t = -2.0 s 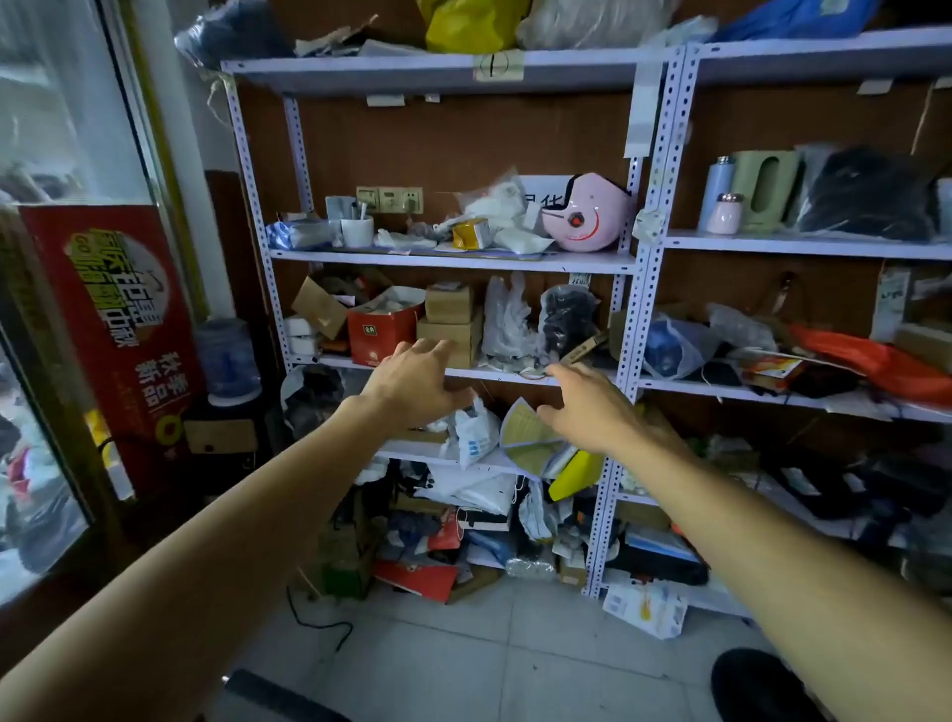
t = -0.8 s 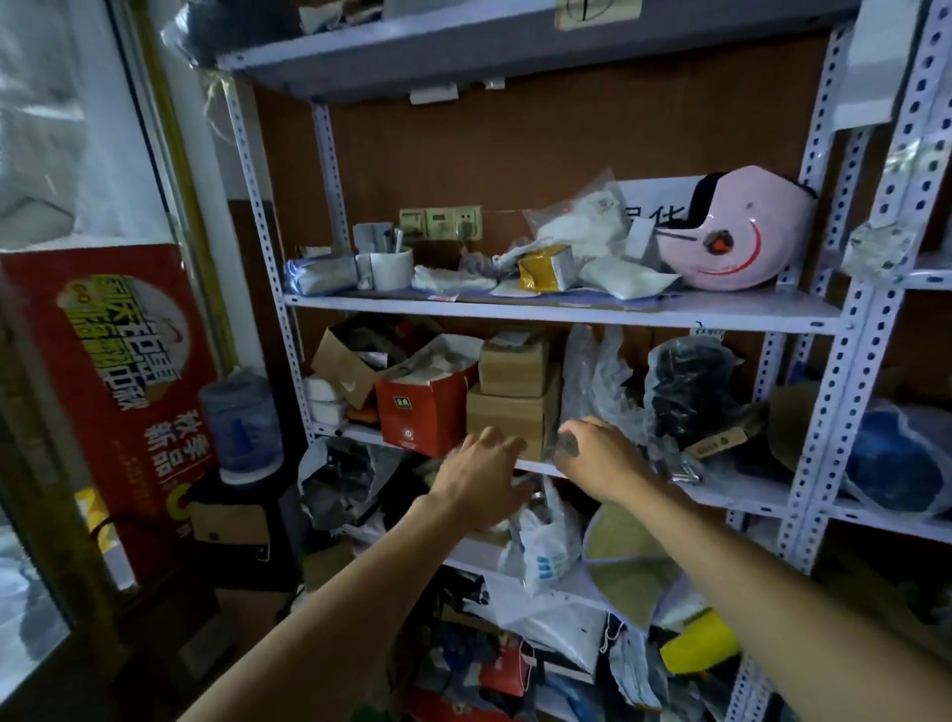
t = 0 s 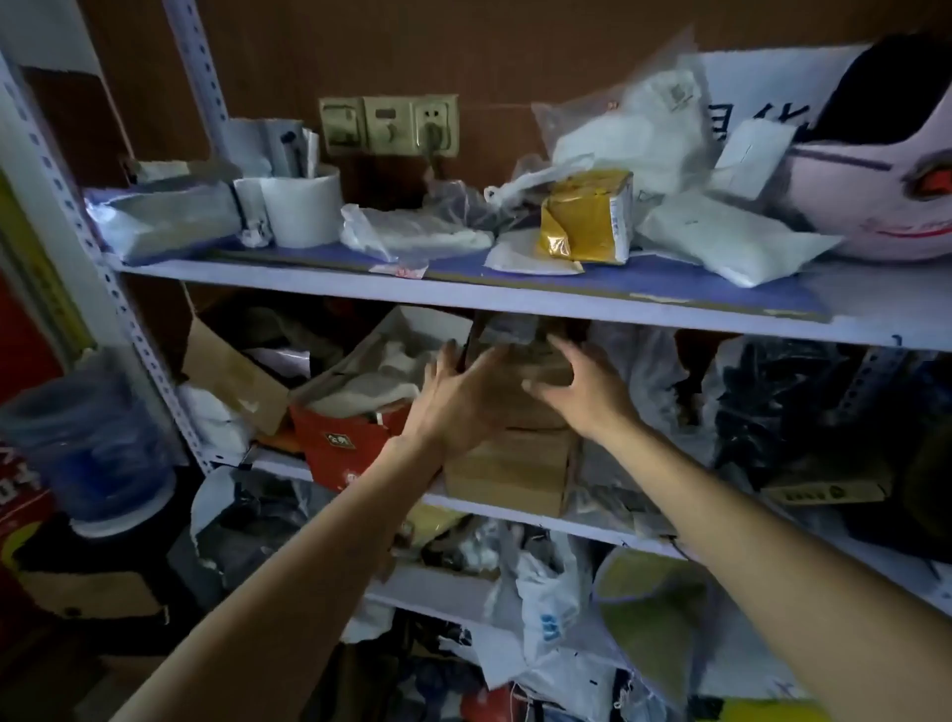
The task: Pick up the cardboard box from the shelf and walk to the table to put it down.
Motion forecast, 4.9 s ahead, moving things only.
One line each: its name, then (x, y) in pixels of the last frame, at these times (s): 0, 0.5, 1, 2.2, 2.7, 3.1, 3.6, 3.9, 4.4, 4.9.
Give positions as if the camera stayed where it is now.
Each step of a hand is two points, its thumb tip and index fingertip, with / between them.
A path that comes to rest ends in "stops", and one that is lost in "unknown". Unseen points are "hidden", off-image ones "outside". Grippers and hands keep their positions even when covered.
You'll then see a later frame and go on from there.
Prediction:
small taped cardboard box with shipping label: (524, 380) (522, 379) (795, 573) hidden hidden hidden hidden hidden hidden hidden
left hand: (498, 412)/(506, 341) (506, 399)/(510, 329) (731, 683)/(748, 578) unknown
right hand: (520, 381)/(546, 335) (522, 387)/(548, 341) (752, 688)/(849, 615) unknown

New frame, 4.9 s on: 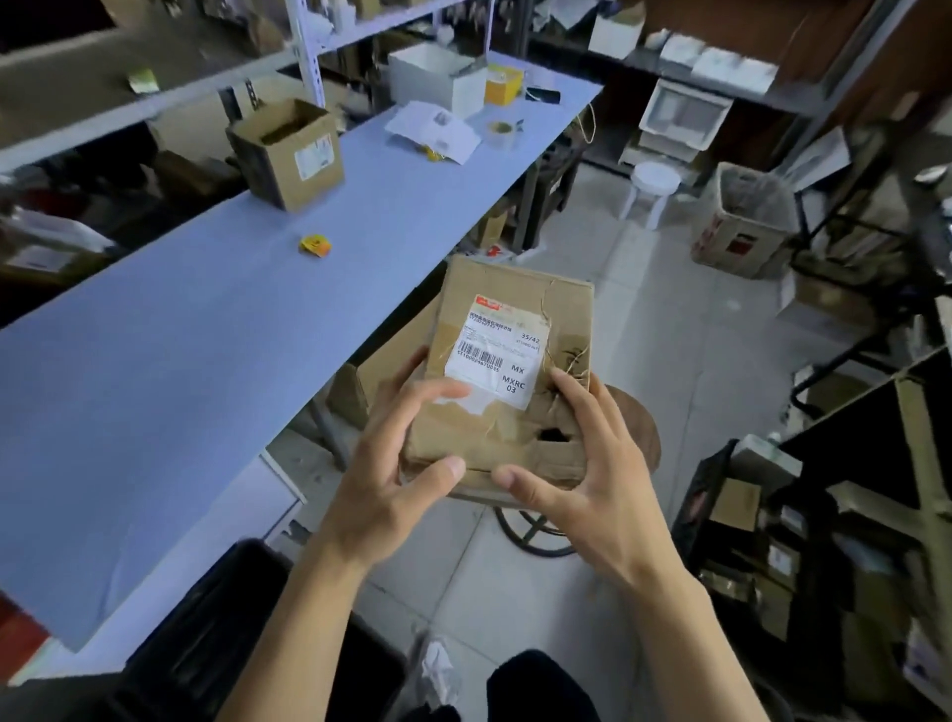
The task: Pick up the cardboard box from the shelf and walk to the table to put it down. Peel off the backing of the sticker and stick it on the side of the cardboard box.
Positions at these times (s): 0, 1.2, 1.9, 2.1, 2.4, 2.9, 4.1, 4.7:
small taped cardboard box with shipping label: (501, 380) (264, 183) (289, 268) (293, 267) (295, 275) (300, 276) (273, 281) (273, 281)
yellow and red fragile sticker: (315, 246) (315, 246) (315, 246) (315, 246) (315, 246) (315, 246) (313, 244) (335, 251)
left hand: (461, 461)/(471, 396) (263, 219)/(256, 199) (303, 269)/(268, 250) (304, 273)/(250, 263) (276, 279)/(239, 292) (305, 301)/(265, 299) (309, 243)/(298, 247) (330, 250)/(335, 250)
right hand: (497, 475)/(552, 360) (299, 207)/(286, 151) (300, 251)/(284, 233) (305, 251)/(281, 234) (320, 262)/(290, 239) (329, 277)/(309, 249) (324, 242)/(325, 237) (341, 241)/(346, 248)

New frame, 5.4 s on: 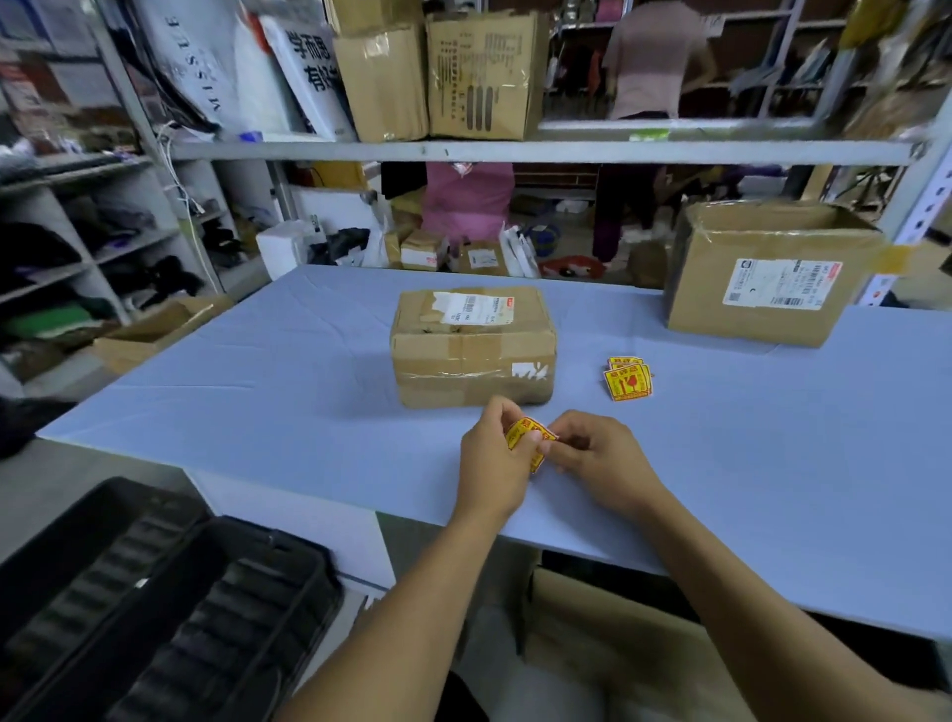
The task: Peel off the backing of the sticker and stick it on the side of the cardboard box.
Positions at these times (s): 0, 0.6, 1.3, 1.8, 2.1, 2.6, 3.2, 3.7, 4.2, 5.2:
yellow and red fragile sticker: (531, 442) (540, 423) (553, 431) (553, 432) (553, 433) (555, 434) (549, 446) (550, 446) (550, 442) (534, 422)
left hand: (533, 429)/(523, 425) (544, 434)/(543, 433) (544, 433)/(551, 426) (547, 436)/(552, 427) (549, 437)/(555, 430) (552, 441)/(559, 435) (543, 436)/(555, 448) (544, 432)/(555, 445) (547, 435)/(554, 441) (514, 421)/(523, 428)
right hand: (540, 441)/(544, 449) (553, 428)/(547, 444) (561, 433)/(552, 442) (562, 433)/(552, 443) (562, 434)/(552, 446) (565, 430)/(556, 445) (557, 434)/(552, 450) (558, 431)/(553, 449) (558, 434)/(553, 448) (579, 431)/(570, 442)

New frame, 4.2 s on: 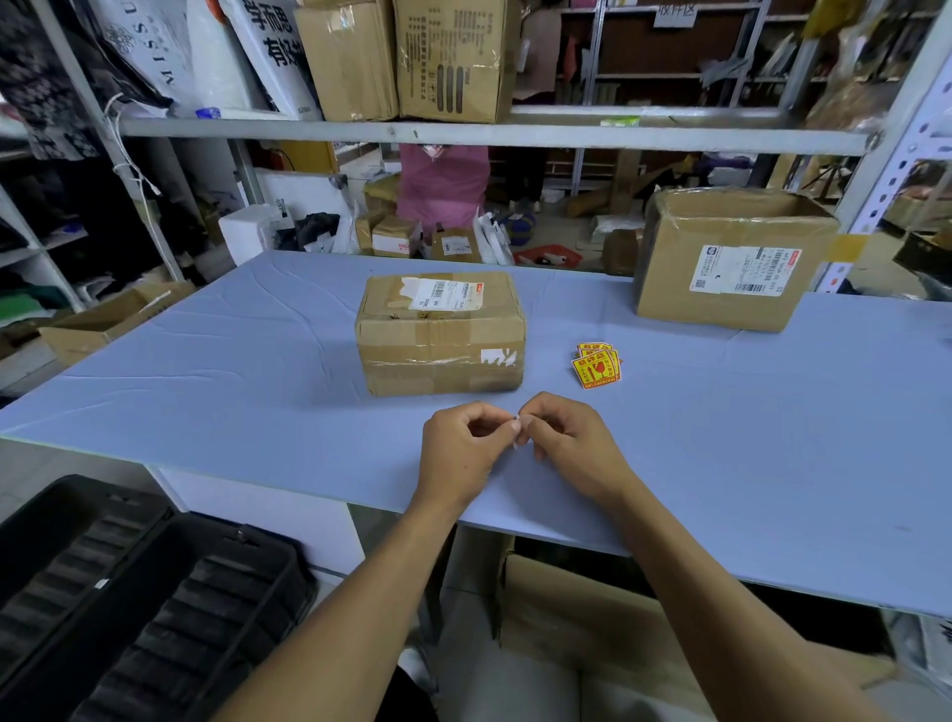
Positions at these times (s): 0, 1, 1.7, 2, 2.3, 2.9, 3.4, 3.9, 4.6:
yellow and red fragile sticker: (518, 429) (503, 410) (497, 403) (495, 401) (493, 402) (514, 405) (513, 407) (518, 405) (508, 369)
white sticker backing paper: hidden (519, 407) (540, 397) (541, 392) (479, 406) stops
left hand: (514, 422)/(522, 427) (482, 409)/(490, 416) (469, 405)/(477, 410) (466, 405)/(474, 409) (470, 406)/(476, 412) (505, 415)/(503, 427) (498, 411)/(485, 400) (496, 409)/(497, 414) (490, 358)/(493, 356)
right hand: (526, 420)/(520, 435) (546, 417)/(538, 429) (574, 403)/(563, 414) (576, 402)/(569, 414) (557, 401)/(557, 422) (508, 433)/(512, 429) (529, 412)/(531, 425) (537, 402)/(536, 419) (529, 364)/(531, 382)

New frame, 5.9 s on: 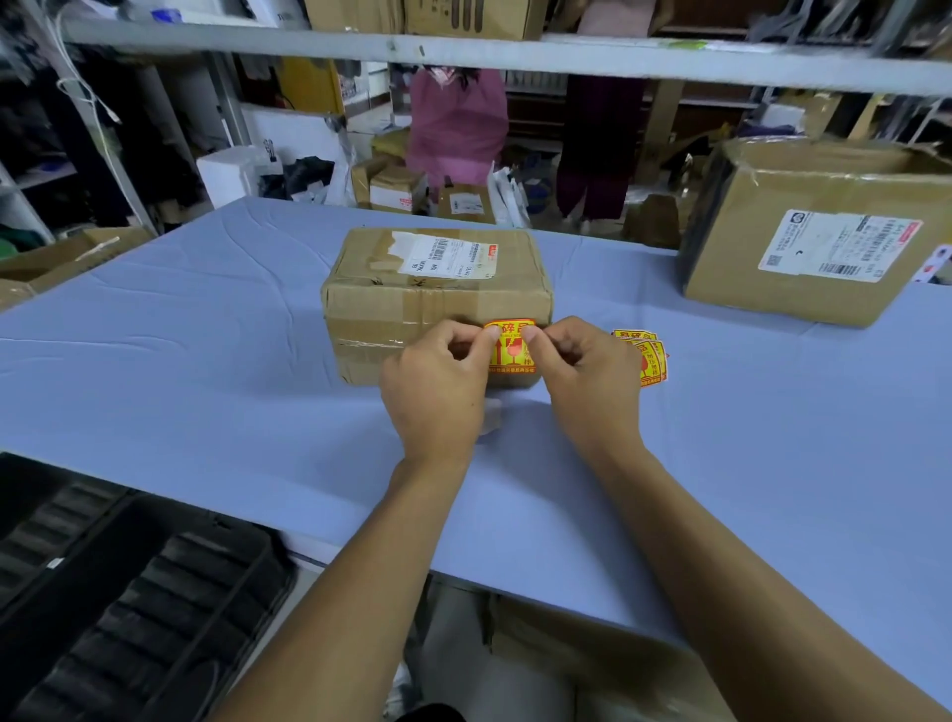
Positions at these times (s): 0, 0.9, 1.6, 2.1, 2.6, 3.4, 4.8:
left hand: (489, 319)/(485, 332) (497, 317)/(474, 347) (501, 316)/(474, 359) (493, 339)/(468, 377) (506, 342)/(449, 263) (512, 331)/(438, 285) (510, 347)/(437, 284)
right hand: (530, 326)/(537, 357) (533, 321)/(543, 358) (531, 318)/(553, 319) (530, 343)/(552, 319) (514, 341)/(545, 265) (514, 332)/(530, 276) (518, 350)/(530, 278)

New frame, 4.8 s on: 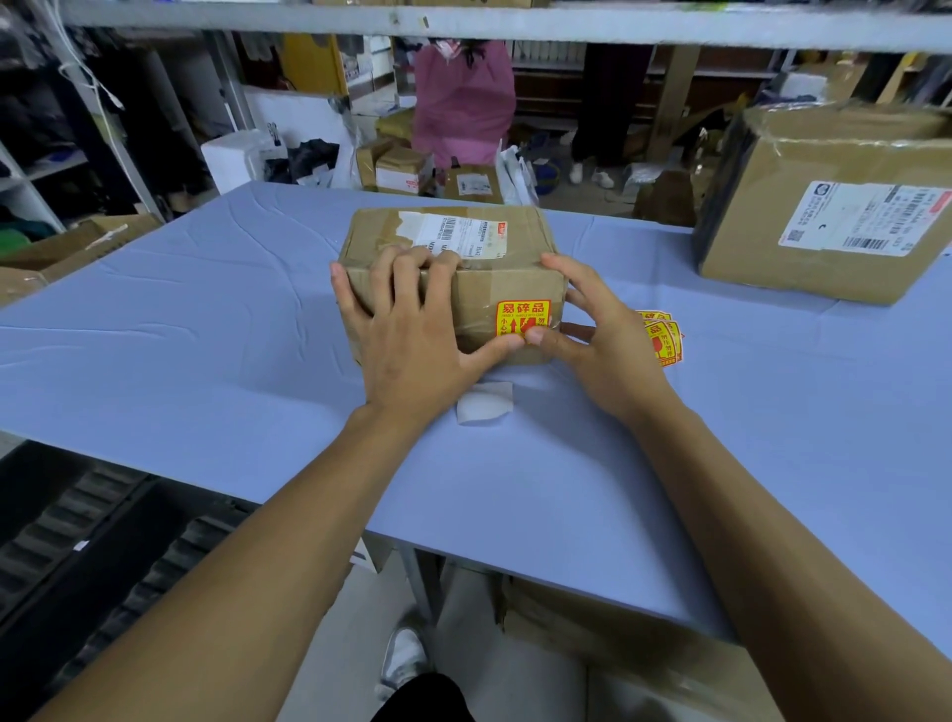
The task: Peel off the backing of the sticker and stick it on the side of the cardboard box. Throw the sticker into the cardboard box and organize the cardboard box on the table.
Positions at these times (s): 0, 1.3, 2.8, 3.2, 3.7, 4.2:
white sticker backing paper: (485, 403) (495, 475) outside outside outside (862, 57)
left hand: (521, 328)/(445, 265) (477, 468)/(498, 459) (878, 479)/(873, 485) (917, 405)/(921, 405) (910, 177)/(932, 168) (838, 78)/(838, 67)
right hand: (529, 332)/(541, 257) (519, 480)/(498, 470) (921, 514)/(898, 509) outside outside/(943, 159) outside/(942, 102)

